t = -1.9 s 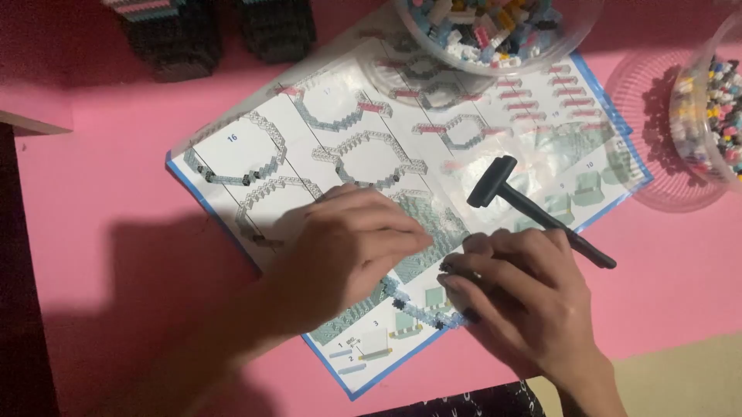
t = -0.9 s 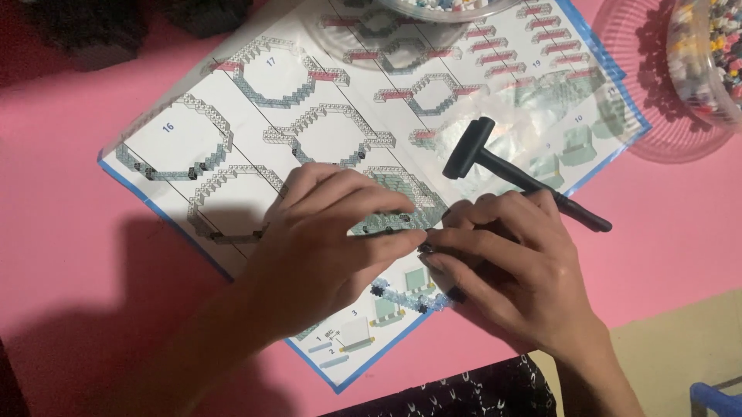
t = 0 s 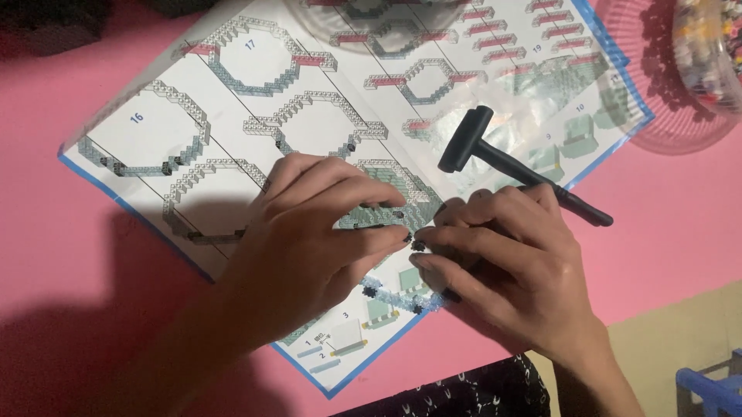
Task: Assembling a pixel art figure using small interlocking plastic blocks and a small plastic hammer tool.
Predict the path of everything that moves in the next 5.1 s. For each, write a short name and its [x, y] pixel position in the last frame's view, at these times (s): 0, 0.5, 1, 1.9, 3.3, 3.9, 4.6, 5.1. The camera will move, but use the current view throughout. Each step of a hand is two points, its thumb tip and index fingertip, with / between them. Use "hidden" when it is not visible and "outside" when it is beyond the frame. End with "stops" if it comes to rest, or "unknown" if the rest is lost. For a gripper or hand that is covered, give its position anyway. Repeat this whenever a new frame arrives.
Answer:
thin black block strip: [371, 228] [373, 224] [369, 222] [364, 217] [368, 219] [359, 220] [370, 214] [410, 247]
tiny black block: [419, 246] [418, 229] [409, 224] [403, 225] [407, 222] [430, 223] [453, 225] [444, 233]
left hand: [394, 236]/[405, 239] [386, 216]/[401, 229] [379, 219]/[396, 222] [366, 222]/[386, 223] [374, 221]/[391, 224] [386, 213]/[382, 238] [413, 237]/[403, 216] [417, 255]/[425, 233]
right hand: [422, 257]/[424, 240] [434, 240]/[423, 222] [424, 232]/[412, 219] [425, 235]/[420, 227] [427, 224]/[421, 216] [422, 209]/[425, 224] [463, 228]/[466, 217] [461, 252]/[465, 224]

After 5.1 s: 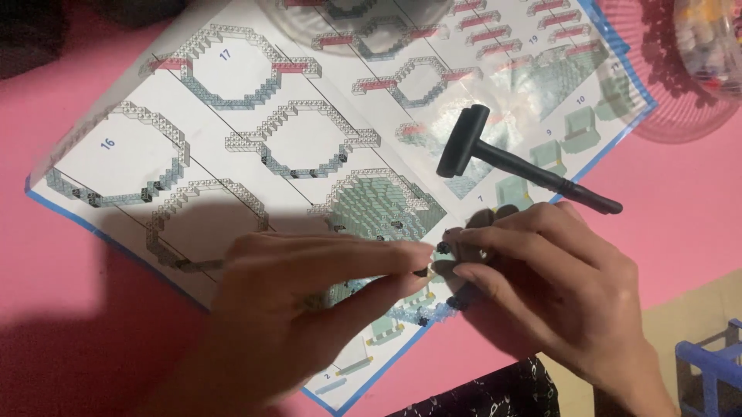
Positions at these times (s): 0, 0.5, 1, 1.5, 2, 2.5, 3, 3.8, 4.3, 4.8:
thin black block strip: [408, 273] [375, 279] [397, 288] hidden hidden hidden hidden hidden hidden hidden
tiny black block: [443, 247] [458, 281] [436, 287] [441, 306] [430, 293] [433, 293] [438, 299] [432, 300] stops
left hand: [415, 281]/[423, 258] [415, 301]/[418, 272] [402, 282]/[419, 259] [410, 308]/[421, 259] [400, 295]/[417, 260] [413, 307]/[418, 266] stops
right hand: [462, 266]/[464, 237] [465, 291]/[464, 272] [449, 294]/[445, 272] [452, 309]/[446, 289] [445, 300]/[439, 275] [442, 296]/[436, 273] [452, 306]/[449, 281] [443, 308]/[438, 285] [445, 309]/[439, 289] [444, 308]/[435, 285]

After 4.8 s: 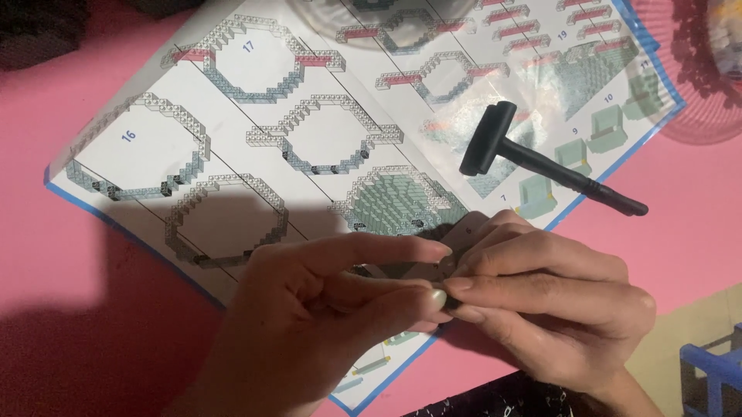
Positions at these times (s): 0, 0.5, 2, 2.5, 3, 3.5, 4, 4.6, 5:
thin black block strip: hidden hidden [409, 272] [408, 272] [407, 271] [406, 270] [341, 237] [355, 263] [367, 287]
tiny black block: [451, 300] [446, 294] [439, 274] [428, 275] [431, 279] [428, 271] [472, 225] stops
left hand: [430, 302]/[443, 256] [423, 296]/[434, 246] [406, 272]/[416, 242] [400, 266]/[415, 241] [395, 273]/[403, 247] [391, 265]/[412, 240] [376, 235]/[383, 225] [547, 292]/[561, 271] [405, 242]/[418, 251]
right hand: [463, 305]/[454, 281] [456, 303]/[449, 281] [431, 281]/[456, 264] [415, 283]/[442, 261] [421, 287]/[447, 268] [416, 283]/[441, 262] [480, 235]/[482, 225] [497, 293]/[504, 279] outside

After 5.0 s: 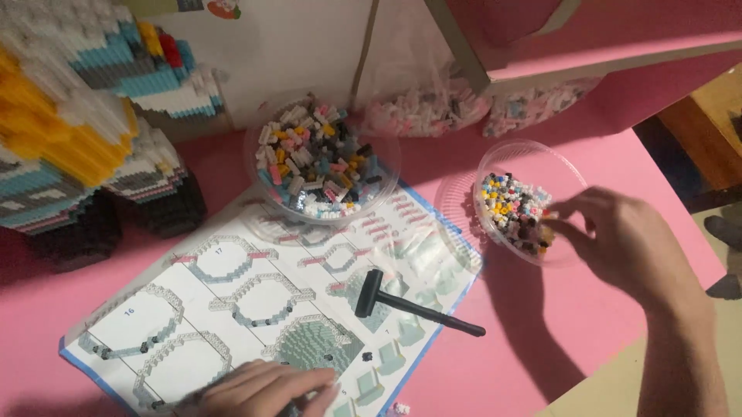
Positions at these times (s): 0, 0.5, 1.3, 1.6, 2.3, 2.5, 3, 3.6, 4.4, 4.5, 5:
thin black block strip: [292, 407] [283, 390] [323, 362] [336, 352] [323, 368] [314, 369] [306, 367] [316, 372] stops
tiny black block: hidden hidden hidden hidden hidden hidden hidden [368, 363] [357, 368] [355, 367] [345, 362]
left hand: [319, 371]/[325, 376] [314, 355]/[312, 354] [366, 373]/[350, 362] [339, 348]/[341, 372] [318, 351]/[337, 378] [315, 355]/[327, 385] [340, 369]/[329, 372] [322, 366]/[346, 369] [326, 364]/[339, 367] [324, 368]/[340, 366] [331, 365]/[338, 364]
right hand: [547, 223]/[549, 213] [525, 165]/[519, 174] [514, 167]/[524, 169] [523, 176]/[531, 176] [521, 187]/[525, 185] [519, 187]/[526, 184] unknown

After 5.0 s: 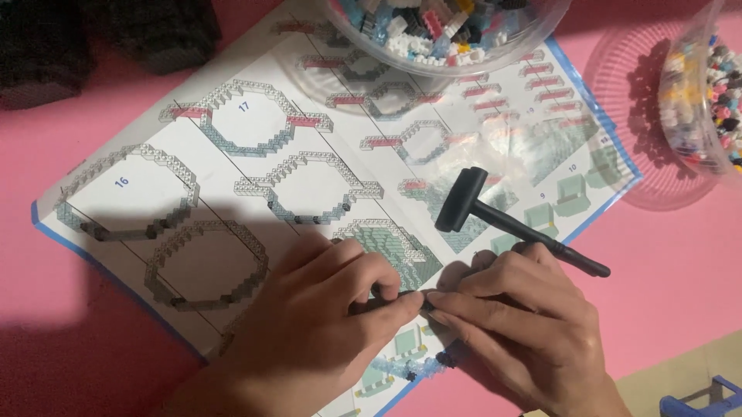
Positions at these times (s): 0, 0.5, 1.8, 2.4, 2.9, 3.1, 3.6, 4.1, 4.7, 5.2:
thin black block strip: [378, 302] [376, 302] [378, 277] [435, 342] [454, 378] [449, 373] [445, 365] [444, 357] [444, 353] [438, 348]
tiny black block: [428, 302] [425, 302] [426, 300] [446, 342] [463, 378] [459, 375] [455, 366] [454, 358] [454, 356] [446, 349]
left hand: [403, 298]/[415, 302] [408, 298]/[414, 299] [429, 329]/[418, 285] [439, 358]/[450, 335] [462, 370]/[468, 362] [444, 373]/[460, 360] [444, 375]/[451, 356] [446, 359]/[450, 337] [398, 377]/[442, 339] [423, 345]/[435, 326]
right hand: [440, 317]/[430, 296] [434, 310]/[428, 294] [439, 318]/[448, 292] [444, 354]/[461, 335] [474, 389]/[466, 358] [463, 389]/[465, 363] [466, 373]/[459, 357] [462, 364]/[459, 347] [456, 366]/[456, 346] [447, 354]/[448, 337]

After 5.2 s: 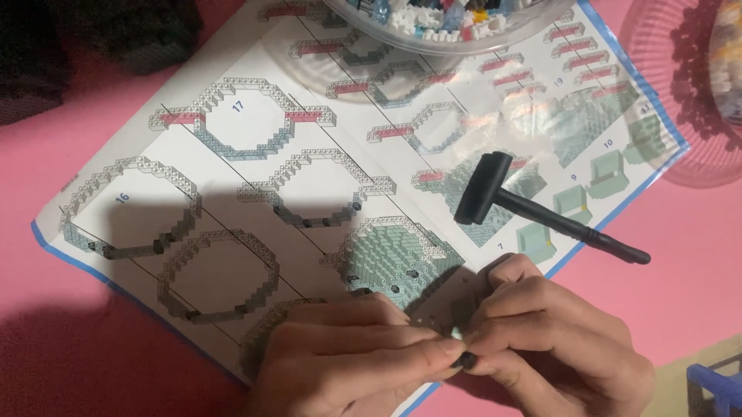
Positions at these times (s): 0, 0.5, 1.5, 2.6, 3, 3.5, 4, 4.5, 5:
black plastic hammer: [543, 217] [543, 217] [543, 217] [543, 217] [550, 223] [552, 342] [594, 377] [559, 359] [559, 351]
thin black block strip: [459, 360] [457, 352] [453, 340] [446, 307] [446, 306] [443, 309] [444, 312] [439, 311] [440, 307]
tiny black block: [468, 360] [466, 351] [462, 337] [463, 307] [458, 305] [457, 309] stops
left hand: [443, 360]/[455, 340] [444, 346]/[452, 325] [452, 346]/[446, 328] [431, 380]/[451, 316] [431, 391]/[445, 307] [454, 395]/[398, 325] [461, 402]/[392, 326] [462, 415]/[399, 332] [464, 411]/[395, 331]
right hand: [470, 365]/[469, 344] [471, 351]/[470, 336] [465, 347]/[461, 323] [585, 276]/[601, 251] [630, 268]/[633, 260] [612, 384]/[598, 385] [626, 396]/[590, 388] [624, 392]/[594, 381] [625, 399]/[604, 379]

